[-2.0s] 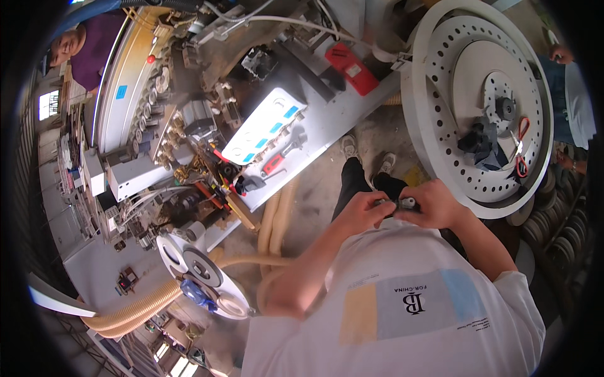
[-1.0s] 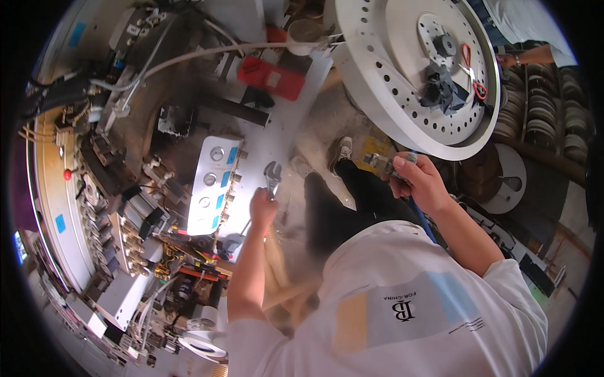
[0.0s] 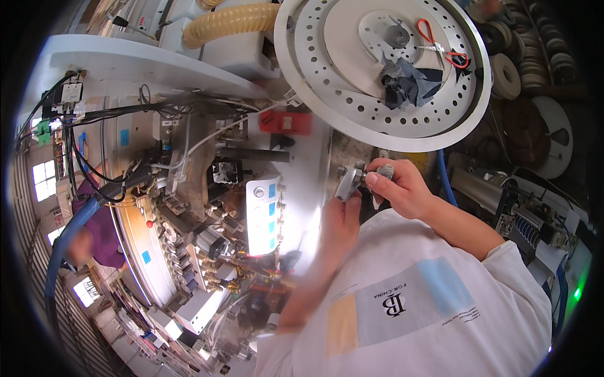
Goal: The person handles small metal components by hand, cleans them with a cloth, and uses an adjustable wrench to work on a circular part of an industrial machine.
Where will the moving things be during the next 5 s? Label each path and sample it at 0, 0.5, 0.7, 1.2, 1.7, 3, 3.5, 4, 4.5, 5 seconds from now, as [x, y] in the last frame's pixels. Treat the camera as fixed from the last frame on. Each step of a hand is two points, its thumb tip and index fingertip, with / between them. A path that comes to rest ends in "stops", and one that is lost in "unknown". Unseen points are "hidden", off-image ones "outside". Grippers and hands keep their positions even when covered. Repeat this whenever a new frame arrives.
red-handled adjustable wrench: [343, 191] [321, 192] [321, 195] [314, 198] [326, 201] [349, 217] [347, 218] [323, 159] [395, 131] [361, 129]
small metal fitting: [368, 175] [350, 177] [347, 178] [343, 181] [347, 181] [379, 211] [392, 240] [366, 177] [413, 74] [415, 64]
left hand: [353, 196]/[355, 190] [336, 186]/[327, 178] [335, 190]/[329, 178] [329, 190]/[320, 182] [340, 192]/[328, 184] [365, 217]/[345, 207] [347, 198]/[337, 197] [293, 155]/[296, 148] [375, 184]/[366, 155] [359, 153]/[346, 141]
right hand: [368, 176]/[368, 187] [349, 181]/[352, 194] [346, 180]/[348, 194] [343, 186]/[342, 199] [347, 187]/[349, 197] [370, 194]/[374, 214] [384, 232]/[385, 235] [375, 169]/[386, 170] [413, 61]/[417, 72] [413, 37]/[402, 62]

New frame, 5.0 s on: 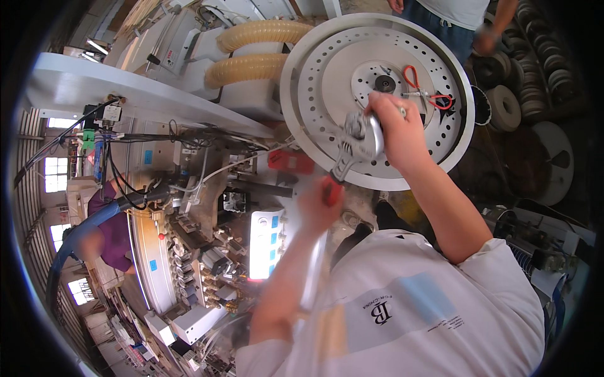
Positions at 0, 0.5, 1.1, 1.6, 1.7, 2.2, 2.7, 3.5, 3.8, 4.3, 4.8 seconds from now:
red-handled adjustable wrench: [340, 172] [309, 162] [390, 119] [363, 134] [363, 142] [323, 167] [322, 171] [323, 141] [328, 140] [319, 147] [307, 150]
small metal fitting: [376, 118] [364, 208] [382, 97] [379, 70] [373, 75] [375, 148] [386, 201] [385, 189] [384, 183] [368, 174] [361, 173]
left hand: [343, 191]/[332, 181] [283, 132]/[271, 113] [441, 184]/[412, 181] [380, 218]/[372, 198] [372, 215]/[363, 194] [307, 177]/[299, 164] [292, 124]/[292, 125] [258, 57]/[257, 55] [335, 133]/[329, 123] [340, 152]/[329, 141] [331, 153]/[316, 142]
right hand: [374, 96]/[366, 117] [358, 186]/[373, 196] [379, 90]/[378, 94] [382, 62]/[374, 71] [377, 63]/[368, 71] [367, 120]/[364, 143] [380, 174]/[383, 185] [382, 166]/[389, 177] [381, 165]/[385, 172] [366, 164]/[362, 172] [412, 127]/[416, 114]

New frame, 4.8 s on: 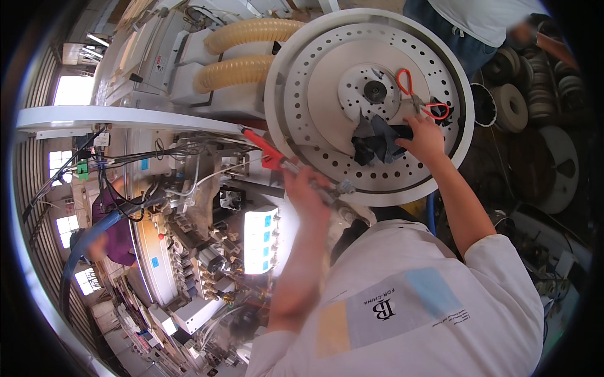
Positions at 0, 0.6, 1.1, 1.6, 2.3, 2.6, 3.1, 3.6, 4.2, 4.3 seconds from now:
red-handled adjustable wrench: [288, 166] [320, 136] [331, 128] [291, 123] [299, 115] [294, 122] [354, 151] [385, 241] [342, 197] [335, 201]
small metal fitting: [342, 189] [362, 172] hidden hidden hidden hidden hidden hidden hidden [300, 163]
dark grey cloth: [383, 139] [377, 147] [377, 157] [354, 158] [349, 151] [343, 144] [335, 169] [327, 194] [302, 140] [302, 143]
left hand: [310, 170]/[298, 156] [337, 138]/[329, 129] [345, 127]/[346, 130] [323, 135]/[311, 118] [320, 124]/[309, 113] [317, 125]/[304, 115] [354, 174]/[341, 146] [374, 230]/[376, 226] [341, 189]/[344, 189] [332, 192]/[333, 192]
right hand: [402, 137]/[408, 123] [393, 170]/[392, 168] [374, 177]/[386, 158] [356, 158]/[365, 164] [330, 147]/[340, 154] [330, 141]/[339, 156] [327, 174]/[320, 171] [325, 197]/[322, 192] [296, 118]/[300, 134] [302, 118]/[302, 137]

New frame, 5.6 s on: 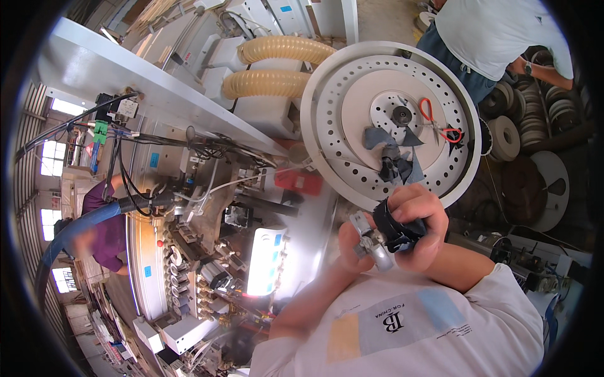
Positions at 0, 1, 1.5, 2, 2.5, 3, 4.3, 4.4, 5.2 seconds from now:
red-handled adjustable wrench: [374, 253] [353, 216] [344, 232] [339, 237] [348, 228] [354, 187] [332, 227] [333, 232] [360, 250]
small metal fitting: [370, 241] [370, 205] [385, 231] [396, 252] [399, 274] [381, 261] [368, 226] [365, 230] [369, 223]
dark grey cloth: [396, 229] [386, 188] [397, 219] [404, 231] hidden hidden [392, 228] [389, 230] [405, 231]
left hand: [375, 242]/[379, 225] [351, 224]/[344, 218] [337, 236]/[332, 231] [332, 230]/[326, 232] [334, 216]/[334, 218] [363, 171]/[353, 164] [325, 225]/[326, 222] [332, 228]/[330, 226] [376, 241]/[382, 233]
right hand: [425, 243]/[395, 218] [384, 176]/[376, 188] [378, 207]/[374, 216] [387, 228]/[385, 236] [398, 254]/[393, 256] [385, 247]/[370, 241] [379, 198]/[376, 222] [378, 202]/[372, 225] [376, 239]/[391, 200]

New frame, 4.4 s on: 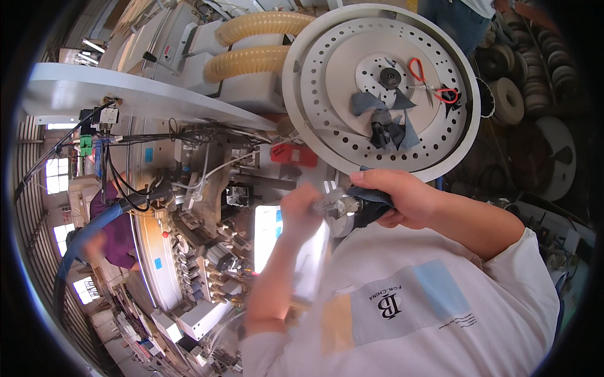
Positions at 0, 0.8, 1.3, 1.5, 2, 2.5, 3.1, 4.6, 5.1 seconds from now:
red-handled adjustable wrench: [323, 205] [348, 225] [347, 186] [341, 184] [325, 189] [314, 196] [330, 217] [316, 237] [312, 228]
small metal fitting: [344, 205] [342, 198] [341, 163] [343, 167] [363, 191] [381, 220] [402, 220] [390, 260] [375, 262]
dark grey cloth: [371, 204] [384, 206] [371, 142] [366, 150] [378, 175] [394, 204] [402, 195] hidden hidden
left hand: [322, 201]/[319, 200] [365, 213]/[370, 205] [344, 187]/[345, 185] [334, 184]/[332, 184] [321, 174]/[307, 189] [313, 178]/[292, 195] [322, 211]/[311, 219] [308, 214]/[296, 230] [291, 214]/[286, 224]
right hand: [356, 174]/[353, 199] [352, 215]/[366, 172] [363, 127]/[366, 157] [356, 136]/[355, 157] [365, 161]/[363, 166] [378, 192]/[374, 198] [385, 186]/[372, 189] [362, 230]/[350, 234] [345, 232]/[342, 240]

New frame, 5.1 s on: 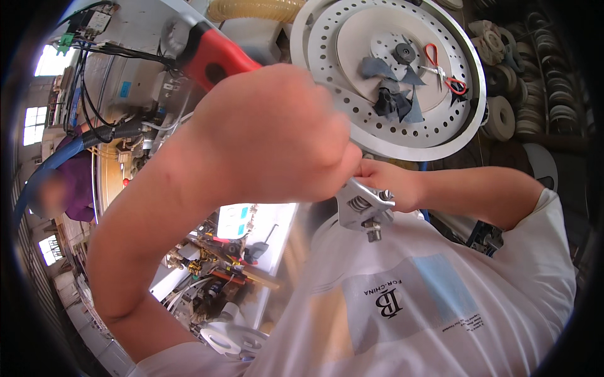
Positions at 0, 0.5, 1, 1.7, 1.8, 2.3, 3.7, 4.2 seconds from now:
red-handled adjustable wrench: [326, 165] [308, 147] [360, 156] [355, 150] [352, 152] [339, 164] [349, 149] [347, 169]
small metal fitting: [374, 232] [386, 190] [375, 108] [388, 121] [388, 127] [388, 164] [377, 130] [372, 162]
dark grey cloth: hidden [398, 167] [399, 90] [407, 96] [406, 101] [408, 160] [417, 134] [406, 170]
left hand: [298, 145]/[295, 152] [297, 143]/[291, 140] [373, 164]/[358, 167] [356, 156]/[346, 149] [350, 160]/[342, 152] [331, 160]/[324, 162] [353, 155]/[343, 148] [357, 163]/[346, 162]
right hand: [344, 191]/[337, 202] [367, 146]/[354, 157] [406, 77]/[390, 85] [399, 74]/[384, 100] [395, 82]/[382, 105] [376, 129]/[371, 145] [386, 95]/[379, 118] [386, 127]/[376, 146]

